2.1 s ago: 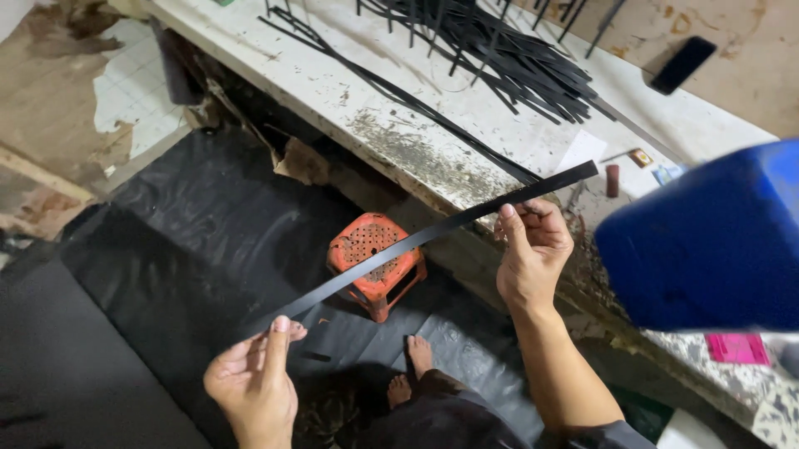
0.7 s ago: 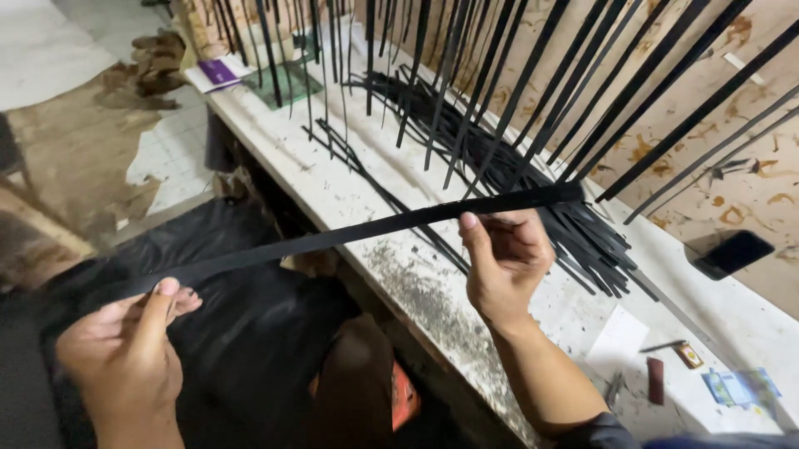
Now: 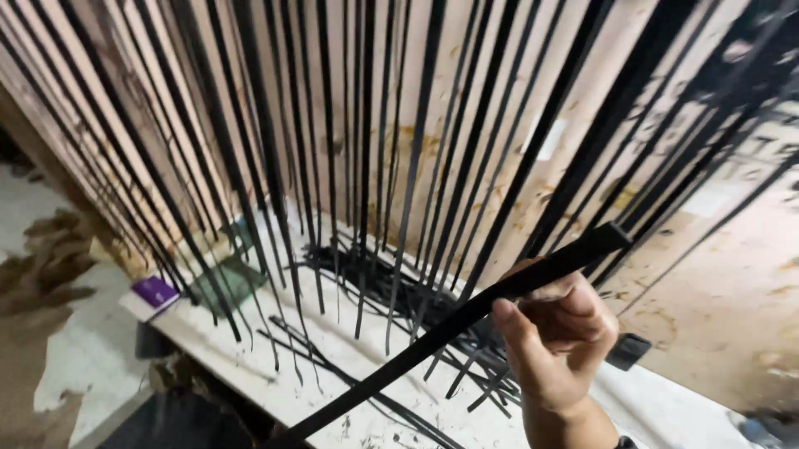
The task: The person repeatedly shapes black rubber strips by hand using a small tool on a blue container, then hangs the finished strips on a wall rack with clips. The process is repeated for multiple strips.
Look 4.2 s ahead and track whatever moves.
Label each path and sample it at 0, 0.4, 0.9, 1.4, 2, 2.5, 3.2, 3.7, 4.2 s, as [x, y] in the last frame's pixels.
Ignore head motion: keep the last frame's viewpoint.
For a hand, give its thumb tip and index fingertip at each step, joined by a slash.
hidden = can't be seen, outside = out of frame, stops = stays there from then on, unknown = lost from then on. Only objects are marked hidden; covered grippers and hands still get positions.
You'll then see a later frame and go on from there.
black rubber strip: [418, 350] [490, 277] [586, 236] [680, 288] [767, 304] [743, 286] [720, 247] [722, 258] [724, 262]
left hand: [76, 305]/[49, 249] [49, 312]/[46, 255] [408, 341]/[399, 397] outside outside outside outside outside outside
right hand: [503, 301]/[527, 309] [678, 153]/[706, 166] outside outside outside outside outside outside outside

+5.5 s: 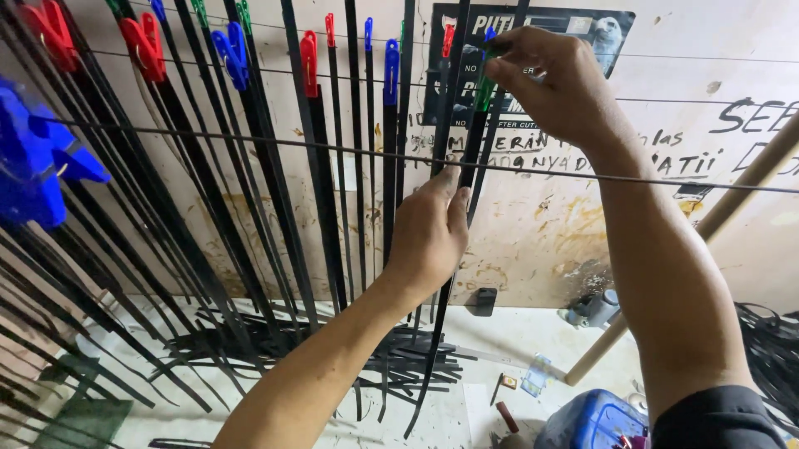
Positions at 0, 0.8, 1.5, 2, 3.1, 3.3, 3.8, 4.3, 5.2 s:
black rubber strip: [447, 284] [477, 222] [405, 441] [405, 441] [405, 441] [405, 441] [405, 441] [405, 441] hidden
left hand: [462, 191]/[456, 162] [394, 361]/[404, 338] [350, 433]/[352, 437] outside outside outside outside outside outside
right hand: [488, 67]/[488, 47] [496, 243]/[498, 259] [388, 412]/[389, 417] outside outside outside outside outside outside

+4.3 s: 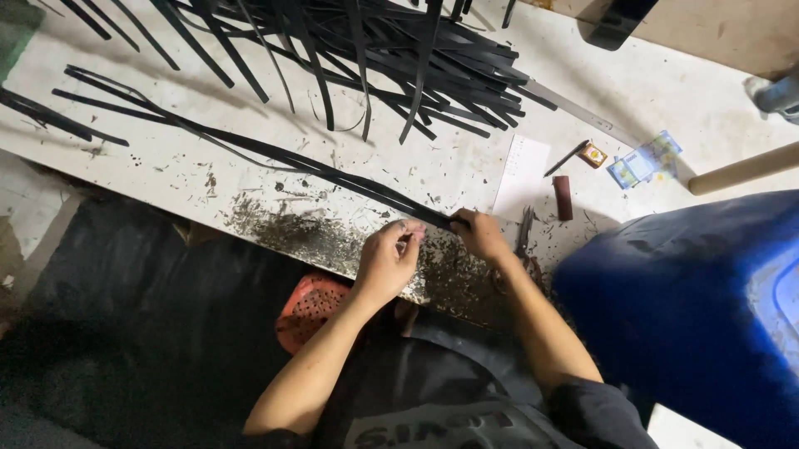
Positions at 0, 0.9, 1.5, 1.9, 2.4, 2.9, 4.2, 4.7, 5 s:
black rubber strip: [268, 158] [354, 191] [495, 248] [600, 272] [757, 210] hidden [686, 200] [684, 197] [694, 197]
left hand: [418, 238]/[425, 231] [570, 283]/[593, 265] outside outside outside outside outside outside outside
right hand: [454, 224]/[453, 222] [619, 300]/[630, 277] outside outside outside outside outside outside outside

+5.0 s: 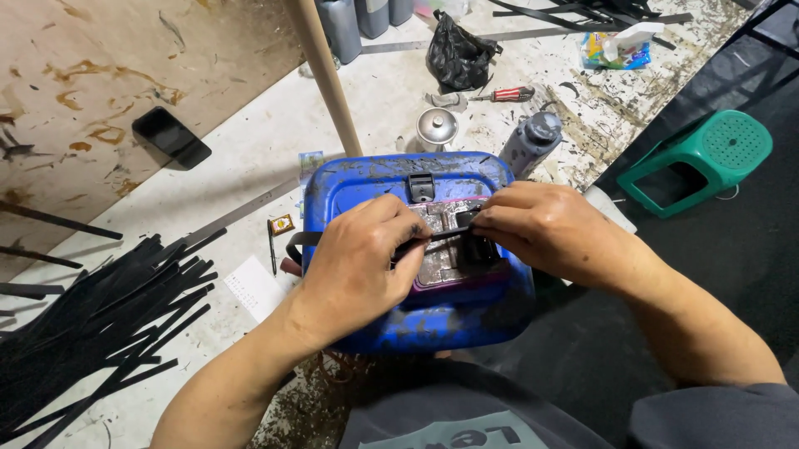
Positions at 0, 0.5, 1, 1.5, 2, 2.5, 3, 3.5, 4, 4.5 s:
black rubber strip: [295, 244] [309, 238] [311, 241] [312, 242] [315, 246] [320, 247] [325, 253] [330, 255] [340, 251] [351, 249]
left hand: [419, 243]/[425, 237] [445, 237]/[449, 239] [455, 236]/[460, 240] stops
right hand: [479, 230]/[480, 229] [505, 228]/[511, 229] [494, 228]/[500, 229] [496, 226]/[502, 229] [496, 228]/[503, 230] [500, 229]/[509, 232] [504, 227]/[512, 228] [512, 226]/[521, 226] [523, 226]/[532, 227] [524, 230]/[533, 229]

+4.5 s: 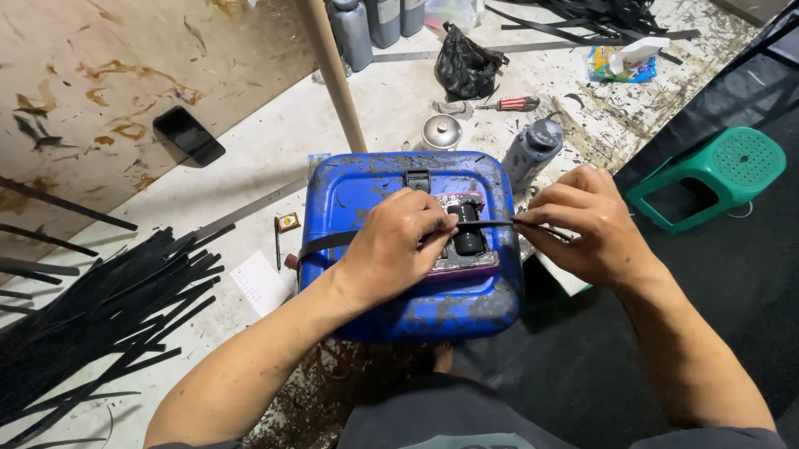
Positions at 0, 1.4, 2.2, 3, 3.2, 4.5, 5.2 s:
black rubber strip: [347, 238] [468, 225] [479, 227] [466, 225] [496, 227] [531, 230] [530, 245]
right hand: [513, 225]/[521, 225] [515, 228]/[523, 228] [504, 229]/[514, 229] [476, 226]/[483, 230] [509, 230]/[521, 230] [513, 228]/[524, 231] [481, 225]/[491, 231]

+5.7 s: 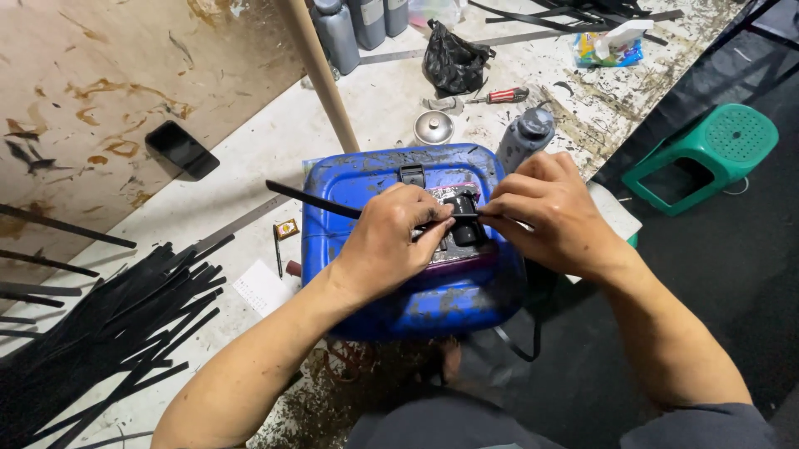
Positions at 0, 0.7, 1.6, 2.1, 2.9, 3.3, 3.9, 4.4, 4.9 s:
black rubber strip: [537, 318] [529, 339] [478, 213] [464, 216] [550, 271] [572, 269] [587, 262] [589, 266] [593, 302]
left hand: [445, 218]/[448, 217] [444, 218]/[448, 218] [445, 218]/[447, 216] [446, 220]/[449, 218] [471, 207]/[481, 203] [493, 205]/[514, 185] [492, 202]/[506, 185] [502, 200]/[511, 183] [570, 319]/[560, 315]
right hand: [484, 213]/[494, 220] [509, 215]/[520, 216] [496, 215]/[505, 215] [482, 215]/[491, 217] [523, 210]/[534, 214] [544, 201]/[562, 203] [544, 181]/[582, 202] [554, 186]/[597, 210] [610, 317]/[626, 327]

